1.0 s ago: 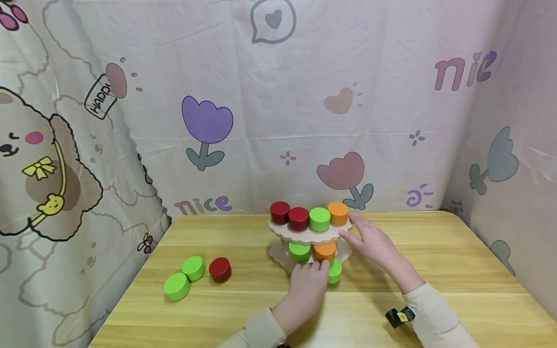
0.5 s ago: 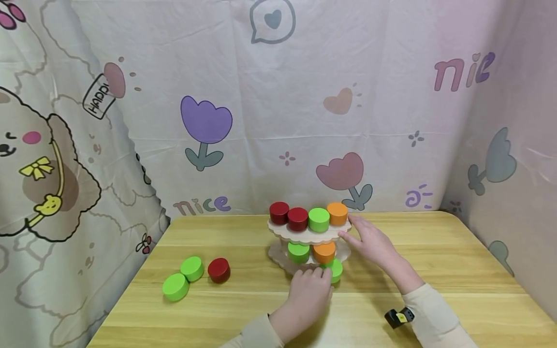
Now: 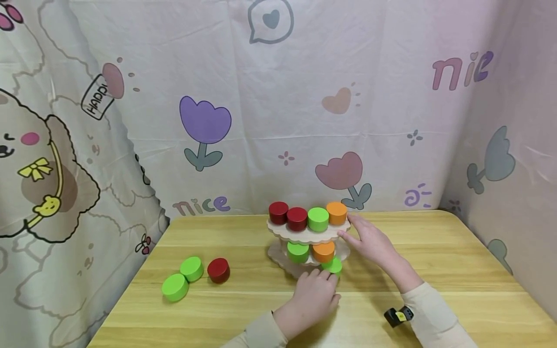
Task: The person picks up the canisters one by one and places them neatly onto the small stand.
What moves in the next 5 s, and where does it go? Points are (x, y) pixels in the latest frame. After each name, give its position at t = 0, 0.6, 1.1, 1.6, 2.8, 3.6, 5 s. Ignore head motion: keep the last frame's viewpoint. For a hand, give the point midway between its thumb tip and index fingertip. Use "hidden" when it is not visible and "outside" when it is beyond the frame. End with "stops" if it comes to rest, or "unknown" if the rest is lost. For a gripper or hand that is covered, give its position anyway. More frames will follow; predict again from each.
green round canister: (332, 268) (338, 259) (338, 254) stops
red round canister: (218, 271) (218, 271) (218, 271) (218, 271) (218, 271) (218, 271) (233, 271)
left hand: (333, 295) (341, 288) (342, 284) (341, 289) (278, 286) (223, 271) (228, 274)

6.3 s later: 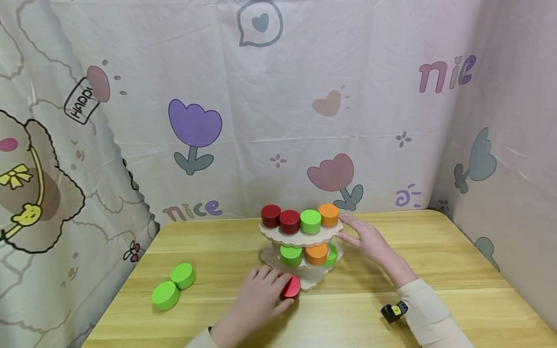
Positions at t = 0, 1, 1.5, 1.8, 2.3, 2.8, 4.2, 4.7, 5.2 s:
red round canister: (291, 287) (309, 281) (316, 276) stops
green round canister: (165, 296) (165, 296) (165, 296) (165, 296) (165, 296) (165, 296) (165, 296) (167, 293) (179, 293)
left hand: (288, 291) (307, 291) (309, 285) (308, 284) (296, 285) (272, 287) (165, 287) (160, 295) (173, 295)

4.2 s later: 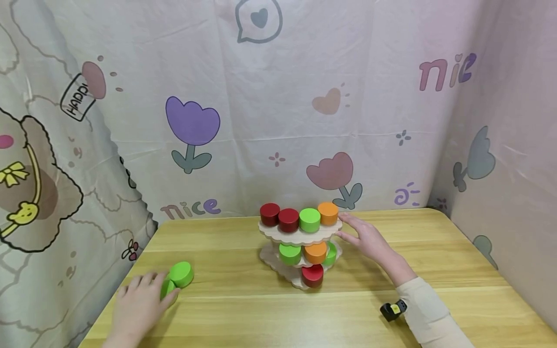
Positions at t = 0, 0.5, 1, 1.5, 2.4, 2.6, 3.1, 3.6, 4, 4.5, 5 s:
green round canister: (166, 290) (166, 292) (178, 292) (201, 282) (251, 278) (262, 280) (281, 278) (287, 277) (290, 275) stops
left hand: (164, 286) (159, 294) (171, 294) (196, 285) (247, 281) (259, 282) (279, 283) (282, 283) (285, 283) (277, 283) (281, 288)

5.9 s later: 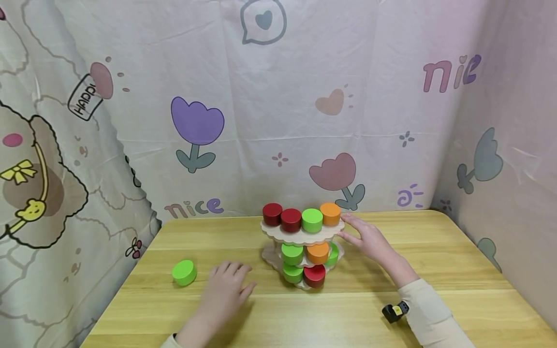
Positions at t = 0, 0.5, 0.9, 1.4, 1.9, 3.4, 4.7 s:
green round canister: (184, 273) (184, 273) (184, 273) (186, 272) (187, 272) (238, 264) hidden
left hand: (247, 279) (214, 274) (191, 274) (181, 274) (180, 272) (233, 265) unknown

